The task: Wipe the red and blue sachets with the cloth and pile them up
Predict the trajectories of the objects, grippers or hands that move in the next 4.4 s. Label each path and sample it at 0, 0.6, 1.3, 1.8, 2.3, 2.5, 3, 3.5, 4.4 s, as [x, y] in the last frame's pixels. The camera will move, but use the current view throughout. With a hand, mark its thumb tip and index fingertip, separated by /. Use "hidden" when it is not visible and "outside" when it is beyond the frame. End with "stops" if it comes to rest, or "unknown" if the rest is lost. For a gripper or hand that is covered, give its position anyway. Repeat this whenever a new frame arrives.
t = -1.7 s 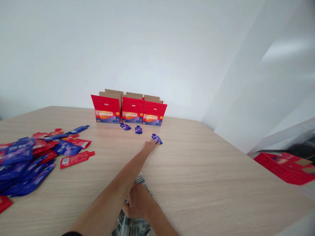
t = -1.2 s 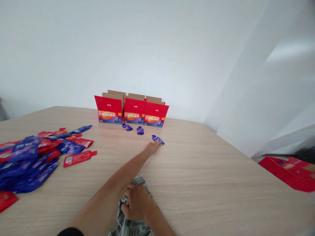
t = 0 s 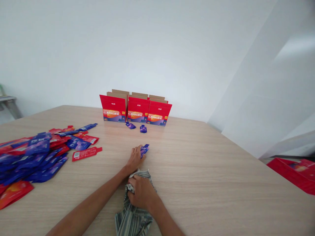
grey striped cloth: [134, 208] [141, 188] [140, 190] [142, 186] [136, 203] [141, 189] [138, 197] [133, 202] [133, 191]
blue sachet: [144, 151] [141, 169] [140, 168] [141, 171] [136, 163] [138, 166] [139, 164] [134, 162] [138, 163]
left hand: [143, 154]/[143, 146] [140, 173]/[141, 173] [140, 172]/[142, 172] [140, 174]/[145, 171] [134, 165]/[134, 168] [139, 164]/[141, 162] [138, 163]/[147, 164] [135, 160]/[142, 163] [138, 162]/[144, 166]
right hand: [129, 192]/[129, 188] [145, 172]/[142, 169] [144, 173]/[141, 171] [149, 168]/[146, 166] [137, 182]/[133, 181] [148, 169]/[146, 171] [141, 178]/[137, 176] [135, 184]/[129, 181] [140, 174]/[136, 171]

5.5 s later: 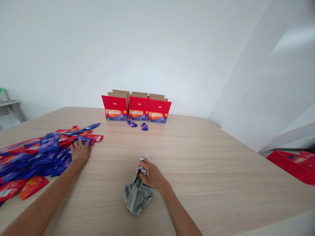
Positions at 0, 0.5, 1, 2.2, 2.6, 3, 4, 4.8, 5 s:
grey striped cloth: [138, 191] [136, 189] [129, 188] [128, 178] [126, 172] [127, 175] [135, 178] [118, 159] [131, 172]
blue sachet: [145, 127] [145, 127] [145, 127] [143, 129] [143, 150] [146, 159] [139, 152] [126, 168] [133, 151]
left hand: [90, 145]/[88, 141] [122, 156]/[124, 150] [138, 177]/[142, 165] [132, 166]/[136, 162] [130, 157]/[136, 159] [132, 158]/[137, 158] [140, 174]/[143, 165] [118, 151]/[118, 149] [133, 163]/[133, 158]
right hand: [142, 173]/[136, 170] [141, 172]/[135, 167] [151, 156]/[147, 159] [146, 136]/[144, 132] [151, 160]/[147, 160] [145, 162]/[151, 152] [146, 157]/[137, 156] [130, 168]/[126, 157] [139, 160]/[134, 152]

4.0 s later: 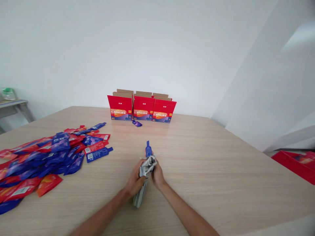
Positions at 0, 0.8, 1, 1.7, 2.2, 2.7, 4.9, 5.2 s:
grey striped cloth: [144, 178] [127, 159] [140, 172] [130, 162] [132, 162] [134, 163] [148, 191] [134, 206]
blue sachet: [149, 152] [138, 168] [144, 151] [142, 169] [151, 161] [143, 178] [153, 156] [124, 157]
left hand: [149, 174]/[152, 165] [128, 151]/[127, 149] [141, 162]/[142, 158] [132, 152]/[131, 153] [133, 157]/[131, 153] [133, 161]/[134, 154] [156, 187]/[157, 183] [137, 205]/[142, 204]
right hand: [155, 157]/[145, 156] [140, 167]/[135, 157] [149, 160]/[142, 152] [137, 170]/[143, 154] [153, 154]/[150, 152] [143, 162]/[135, 169] [152, 145]/[149, 147] [116, 150]/[120, 147]

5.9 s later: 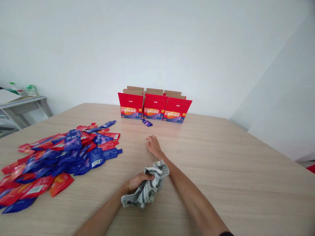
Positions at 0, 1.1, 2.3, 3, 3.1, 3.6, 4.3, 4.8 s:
grey striped cloth: [148, 186] [149, 189] [154, 179] [157, 186] [153, 181] [155, 186] [145, 172] [151, 179]
blue sachet: [148, 123] [155, 132] [162, 176] [163, 173] [163, 182] [167, 182] [161, 175] [161, 184]
left hand: [154, 180]/[157, 179] [154, 183]/[157, 181] [158, 171]/[156, 163] [162, 175]/[161, 168] [156, 169]/[156, 164] [160, 174]/[160, 167] [147, 160]/[146, 159] [154, 167]/[153, 162]
right hand: [149, 144]/[144, 141] [152, 137]/[154, 136] [164, 168]/[157, 158] [167, 169]/[159, 160] [164, 172]/[156, 161] [166, 169]/[158, 159] [158, 173]/[156, 160] [161, 168]/[153, 162]

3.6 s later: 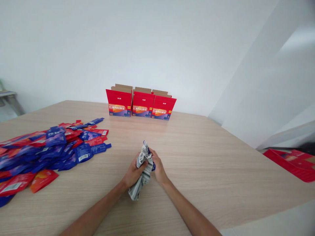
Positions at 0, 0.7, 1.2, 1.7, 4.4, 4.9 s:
grey striped cloth: [143, 171] [134, 161] [139, 167] [149, 179] [111, 158] [107, 154]
blue sachet: [152, 161] [147, 158] [147, 165] [155, 154] hidden [79, 150]
left hand: [147, 160]/[147, 156] [136, 149]/[135, 150] [142, 155]/[141, 152] [155, 169]/[156, 160] [114, 146]/[114, 144] [112, 141]/[113, 142]
right hand: [152, 155]/[146, 148] [146, 160]/[144, 150] [148, 156]/[141, 152] [157, 150]/[147, 148] unknown

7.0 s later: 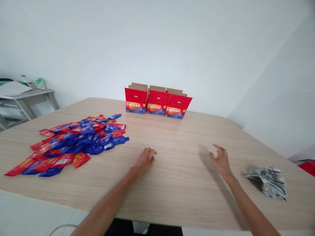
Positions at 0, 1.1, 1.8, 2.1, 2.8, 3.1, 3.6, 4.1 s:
blue sachet: [105, 139] hidden hidden [107, 156] [111, 157] stops
red sachet: [118, 134] [118, 134] [120, 129] [135, 132] [149, 155] [149, 154] [148, 150] [148, 149]
left hand: [151, 158]/[157, 156] [118, 136]/[116, 133] [123, 129]/[120, 128] [135, 129]/[136, 129] [149, 153]/[143, 140] [145, 151]/[144, 142] [115, 147]/[110, 142] [127, 131]/[125, 125]
right hand: [211, 152]/[213, 144] [160, 154]/[156, 148] [159, 154]/[156, 150] [157, 153]/[154, 147] [148, 163]/[148, 151] [145, 164]/[147, 151] [144, 157]/[147, 145] [145, 157]/[146, 145]

